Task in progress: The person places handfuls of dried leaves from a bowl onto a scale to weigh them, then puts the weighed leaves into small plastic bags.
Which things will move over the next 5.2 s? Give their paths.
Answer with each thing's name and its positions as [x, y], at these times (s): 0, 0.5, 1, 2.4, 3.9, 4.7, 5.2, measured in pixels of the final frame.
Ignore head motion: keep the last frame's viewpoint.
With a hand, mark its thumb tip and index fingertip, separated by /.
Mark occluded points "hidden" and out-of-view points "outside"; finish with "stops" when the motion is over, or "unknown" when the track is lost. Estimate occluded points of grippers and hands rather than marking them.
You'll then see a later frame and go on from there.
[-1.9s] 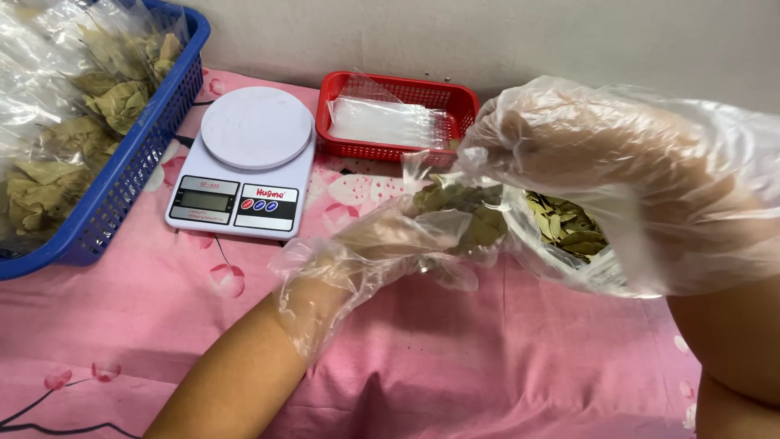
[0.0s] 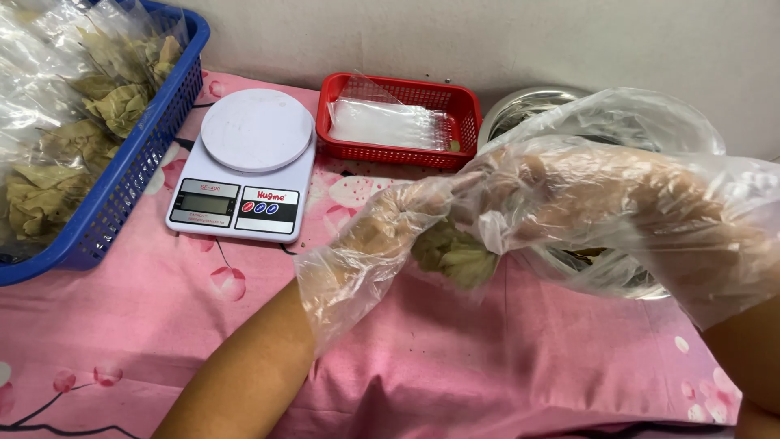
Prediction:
small clear plastic bag of dried leaves: [455, 248] [463, 219] [458, 225] [452, 218] [470, 216] [462, 225] [343, 125]
handful of dried bay leaves: hidden hidden hidden [535, 182] [497, 182] hidden hidden
left hand: [429, 175]/[472, 180] [446, 220]/[470, 203] [474, 240]/[479, 216] [465, 239]/[460, 199] [471, 209]/[486, 196] [456, 217]/[461, 205] [358, 128]/[348, 104]
right hand: [512, 187]/[458, 180] [565, 150]/[553, 172] [489, 180]/[489, 182] [537, 176]/[549, 188] [515, 163]/[506, 180] [450, 165]/[463, 174] [493, 107]/[513, 78]

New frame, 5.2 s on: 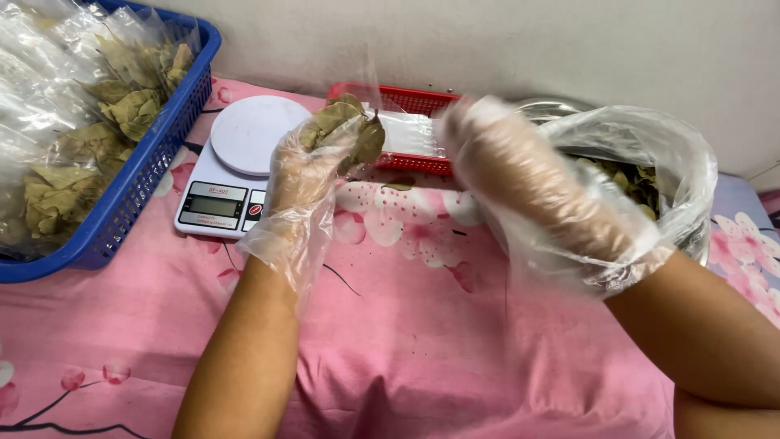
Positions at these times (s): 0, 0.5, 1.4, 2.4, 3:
small clear plastic bag of dried leaves: [347, 128] [355, 129] [420, 179] [428, 204] [396, 216]
single dried bay leaf: [399, 184] [418, 163] [460, 117] hidden hidden
left hand: [361, 131]/[352, 109] [384, 138]/[367, 110] [430, 192]/[434, 170] [395, 205]/[452, 172] [398, 191]/[411, 164]
right hand: [492, 113]/[511, 86] [436, 139]/[452, 139] [478, 102]/[473, 109] [460, 172]/[484, 187] [425, 191]/[418, 172]

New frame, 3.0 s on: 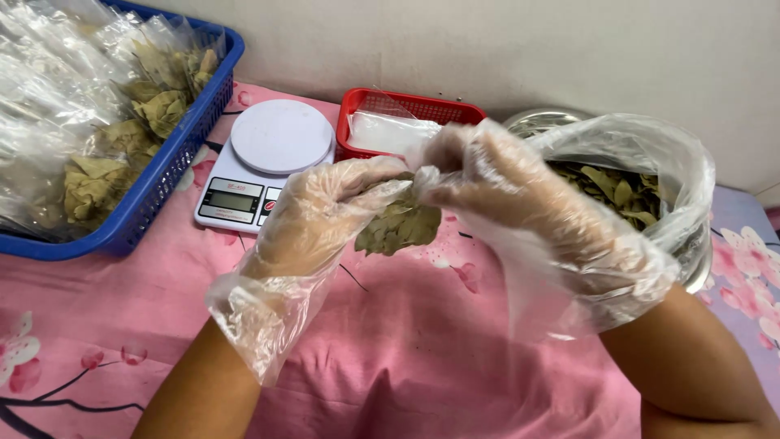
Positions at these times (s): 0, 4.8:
small clear plastic bag of dried leaves: [400, 219] [90, 186]
left hand: [403, 195]/[415, 169] [445, 273]/[440, 232]
right hand: [428, 196]/[422, 178] [467, 244]/[484, 253]

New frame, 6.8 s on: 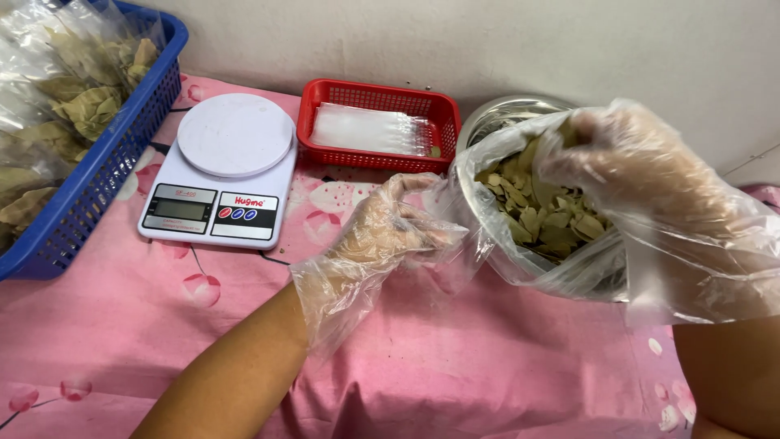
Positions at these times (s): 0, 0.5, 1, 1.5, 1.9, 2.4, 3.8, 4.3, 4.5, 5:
small clear plastic bag: [448, 238] [453, 247] [445, 228] [442, 225] [445, 226] [439, 214] [434, 222] [410, 166] [377, 134] [336, 104]
handful of dried bay leaves: [546, 144] [495, 138] [483, 156] [468, 165] [469, 175] [443, 199] hidden hidden hidden hidden
left hand: [448, 243]/[438, 185] [444, 248]/[441, 189] [439, 231]/[433, 173] [439, 228]/[428, 165] [438, 202]/[428, 169] [459, 229]/[439, 172] [420, 186]/[435, 183] [391, 191]/[424, 137] [369, 126]/[377, 124] [340, 118]/[321, 108]
right hand: [543, 171]/[536, 172] [502, 157]/[543, 170] [488, 169]/[521, 187] [471, 183]/[476, 178] [485, 192]/[487, 187] [478, 218]/[460, 189] [476, 180]/[445, 194] [423, 121]/[416, 130] [447, 110]/[434, 117] [420, 209]/[414, 213]

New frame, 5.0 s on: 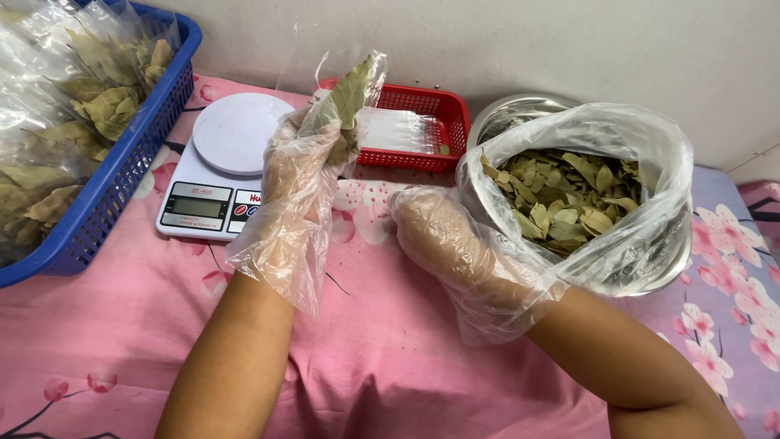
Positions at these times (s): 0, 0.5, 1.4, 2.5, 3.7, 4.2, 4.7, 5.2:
small clear plastic bag: [341, 104] [363, 115] [392, 132] [451, 199] [457, 208] [459, 200] [459, 199] [430, 165]
handful of dried bay leaves: hidden hidden hidden [564, 182] [543, 140] [499, 153] [468, 153] [410, 132]
left hand: [346, 118]/[326, 108] [360, 118]/[352, 110] [337, 133]/[373, 124] [446, 203]/[447, 195] [447, 214]/[445, 187] [444, 207]/[437, 183] [446, 209]/[440, 182] [419, 172]/[424, 159]
right hand: [423, 208]/[417, 212] [426, 236]/[429, 238] [434, 222]/[434, 234] [558, 199]/[559, 196] [555, 149]/[560, 157] [512, 155]/[521, 158] [500, 144]/[492, 141] [462, 146]/[458, 148]

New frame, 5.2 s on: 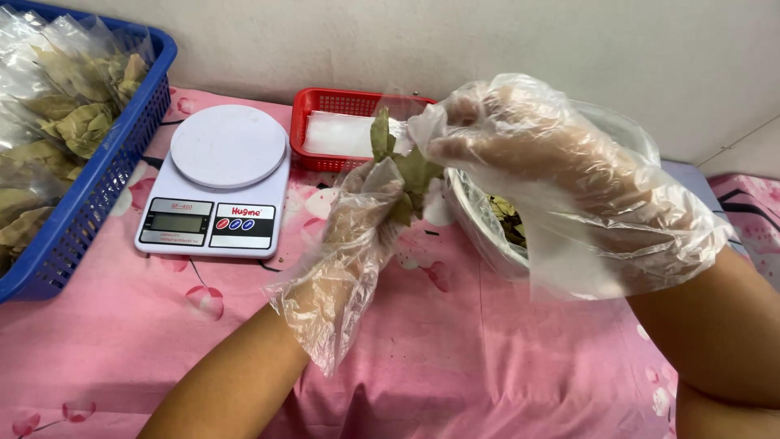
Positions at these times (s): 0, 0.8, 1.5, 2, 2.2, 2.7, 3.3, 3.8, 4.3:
small clear plastic bag: [408, 168] [420, 206] [427, 178] [438, 183] [435, 182] [435, 181] [444, 192] [441, 185] [442, 179]
handful of dried bay leaves: hidden hidden hidden [528, 170] [529, 163] [534, 142] [541, 110] [486, 143] [502, 109]
left hand: [398, 175]/[403, 163] [433, 206]/[445, 210] [425, 218]/[438, 236] [413, 240]/[419, 245] [411, 233]/[420, 236] [429, 215]/[438, 218] [448, 232]/[469, 222] [447, 230]/[458, 227] [457, 227]/[454, 221]
right hand: [437, 148]/[435, 151] [431, 179]/[407, 148] [483, 212]/[475, 207] [499, 217]/[512, 209] [507, 201]/[484, 182] [479, 197]/[495, 186] [528, 132]/[521, 129] [500, 150]/[508, 154] [475, 110]/[478, 145]

